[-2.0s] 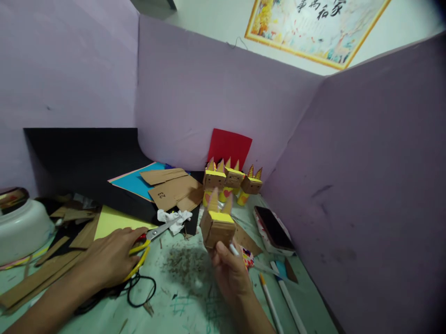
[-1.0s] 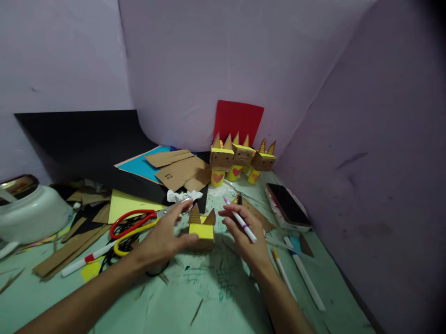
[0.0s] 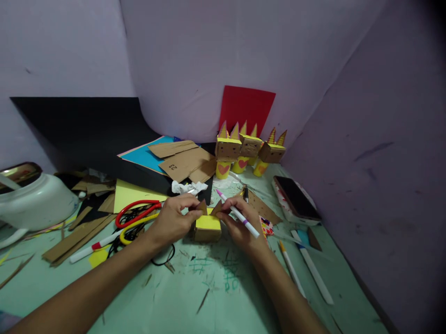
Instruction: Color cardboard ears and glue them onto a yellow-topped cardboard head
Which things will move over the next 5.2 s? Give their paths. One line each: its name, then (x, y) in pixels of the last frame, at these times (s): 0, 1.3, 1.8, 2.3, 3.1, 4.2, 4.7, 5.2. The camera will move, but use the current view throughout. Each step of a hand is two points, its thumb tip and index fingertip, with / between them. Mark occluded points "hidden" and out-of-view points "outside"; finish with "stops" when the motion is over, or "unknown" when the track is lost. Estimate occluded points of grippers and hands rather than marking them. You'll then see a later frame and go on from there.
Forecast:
yellow-topped cardboard head with ears: (208, 227) (207, 226) (208, 228) (205, 221) (182, 197) (195, 209) (199, 214) (189, 207)
white marker with purple tip: (238, 213) (244, 217) (242, 217) (250, 213) (219, 228) (203, 230) stops
left hand: (201, 211)/(204, 215) (208, 222)/(212, 194) (210, 222)/(215, 198) (205, 215)/(206, 189) (180, 192)/(173, 177) (190, 198)/(187, 189) (193, 207)/(191, 194) (191, 203)/(177, 187)
right hand: (220, 214)/(223, 211) (224, 212)/(231, 207) (224, 213)/(229, 208) (233, 208)/(238, 201) (218, 240)/(209, 221) unknown

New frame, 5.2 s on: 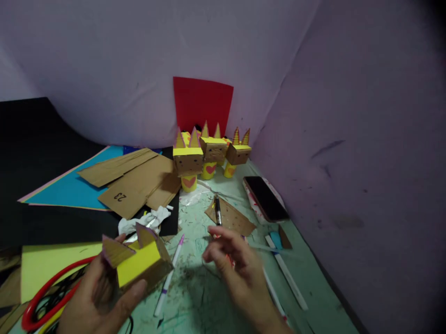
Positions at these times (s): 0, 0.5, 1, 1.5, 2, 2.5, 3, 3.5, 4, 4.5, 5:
yellow-topped cardboard head with ears: (141, 266) (137, 258) (144, 249) (23, 285) (172, 267) (172, 262) stops
white marker with purple tip: (170, 276) (170, 276) (170, 276) (165, 291) (248, 247) (242, 249) (234, 261) (235, 258) (223, 267) (214, 272) (219, 280)
small white marker cap: hidden hidden hidden hidden hidden hidden hidden hidden (149, 306) (181, 315) (176, 307)
left hand: (141, 266)/(123, 236) (142, 263)/(121, 233) (148, 262)/(121, 230) (37, 295)/outside (176, 283)/(162, 242) (78, 331)/(99, 333) outside/(107, 323) unknown
right hand: (214, 254)/(210, 234) (320, 242)/(316, 228) (202, 278)/(192, 277) (176, 278)/(168, 286) (235, 261)/(241, 245) (233, 262)/(240, 239) (234, 268)/(233, 250) (238, 262)/(237, 249) (224, 270)/(225, 255) (216, 276)/(217, 259) (218, 286)/(223, 271)

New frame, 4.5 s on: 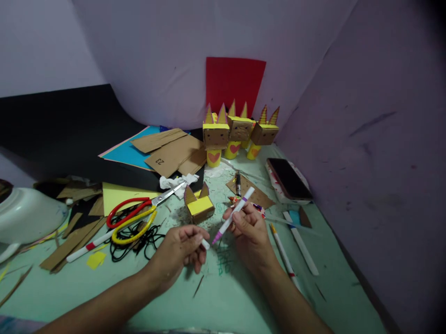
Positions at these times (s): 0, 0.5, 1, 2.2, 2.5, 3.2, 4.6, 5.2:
yellow-topped cardboard head with ears: (200, 207) (200, 207) (200, 207) (200, 207) (200, 207) (205, 221) (208, 229) (209, 228)
white marker with purple tip: (233, 215) (236, 217) (230, 221) (259, 209) (254, 205) (253, 200) (230, 211) (231, 210)
small white marker cap: (204, 243) (200, 236) (198, 233) (187, 264) (184, 273) stops
left hand: (209, 238)/(207, 242) (204, 228)/(201, 234) (202, 225)/(198, 233) (192, 229)/(184, 241) (191, 218)/(177, 196) (205, 223)/(210, 204) (207, 230)/(214, 206) (208, 232)/(215, 207)
right hand: (235, 214)/(235, 207) (236, 217)/(240, 213) (226, 224)/(232, 222) (262, 206)/(260, 211) (259, 204)/(254, 203) (247, 201)/(239, 200) (225, 213)/(222, 210) (225, 211)/(222, 208)

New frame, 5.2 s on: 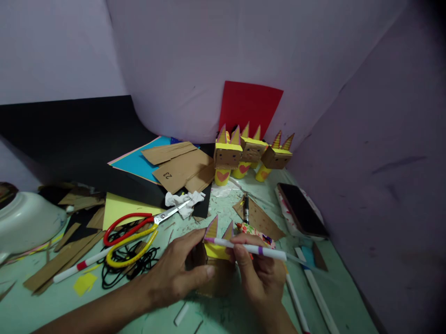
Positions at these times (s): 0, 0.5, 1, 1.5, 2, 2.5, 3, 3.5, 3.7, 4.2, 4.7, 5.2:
white marker with purple tip: (245, 248) (256, 242) (267, 242) (261, 240) (268, 240) (264, 241) (262, 242) (260, 245) (259, 246) (261, 246) (306, 237) (283, 236)
left hand: (216, 271)/(224, 236) (217, 274)/(226, 240) (219, 271)/(224, 228) (219, 274)/(224, 232) (213, 261)/(221, 221) (214, 263)/(221, 221) (214, 263)/(220, 220) (213, 263)/(218, 221) (212, 263)/(218, 222) (212, 263)/(216, 221) (212, 254)/(218, 220) (213, 257)/(220, 227)
right hand: (237, 246)/(234, 242) (244, 241)/(240, 238) (254, 238)/(251, 232) (249, 237)/(246, 232) (258, 234)/(250, 231) (253, 238)/(245, 237) (253, 240)/(245, 240) (251, 242)/(244, 241) (251, 243)/(243, 244) (250, 244)/(244, 242) (302, 230)/(290, 231) (273, 231)/(269, 229)

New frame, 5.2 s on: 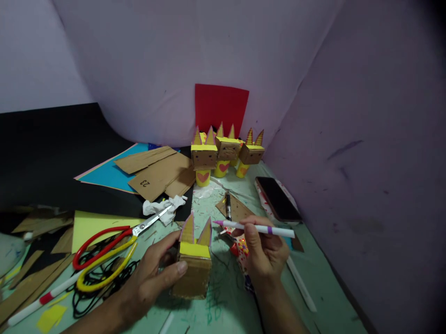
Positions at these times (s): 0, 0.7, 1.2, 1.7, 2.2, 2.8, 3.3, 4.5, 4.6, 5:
white marker with purple tip: (254, 227) (253, 229) (252, 229) (250, 232) (253, 233) (243, 237) (240, 238) (234, 243) stops
left hand: (189, 260)/(199, 229) (189, 262)/(199, 231) (188, 261)/(197, 230) (187, 261)/(198, 229) (187, 262)/(198, 230) (188, 263)/(197, 230) (187, 264)/(197, 230) (188, 270)/(198, 232) stops
right hand: (246, 225)/(241, 223) (244, 227)/(238, 226) (243, 227)/(237, 226) (245, 227)/(237, 232) (247, 227)/(239, 232) (233, 235)/(227, 239) (232, 234)/(226, 239) (225, 243)/(219, 242) (225, 244)/(219, 245) (225, 245)/(219, 247)

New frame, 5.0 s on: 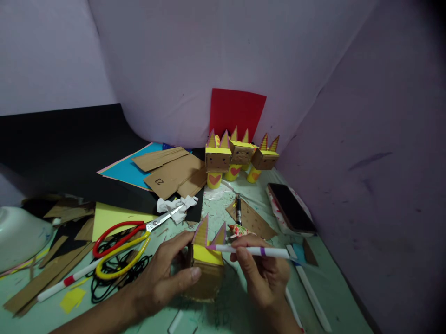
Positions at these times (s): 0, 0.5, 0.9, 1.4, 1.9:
white marker with purple tip: (249, 250) (248, 251) (259, 252) (250, 251) (239, 257)
left hand: (202, 269)/(211, 234) (203, 271)/(210, 238) (206, 275)/(213, 248) (206, 278)/(214, 251) (206, 275)/(213, 248)
right hand: (239, 249)/(233, 250) (239, 249)/(232, 249) (246, 249)/(239, 243) (238, 250)/(233, 245) (230, 256)/(224, 251)

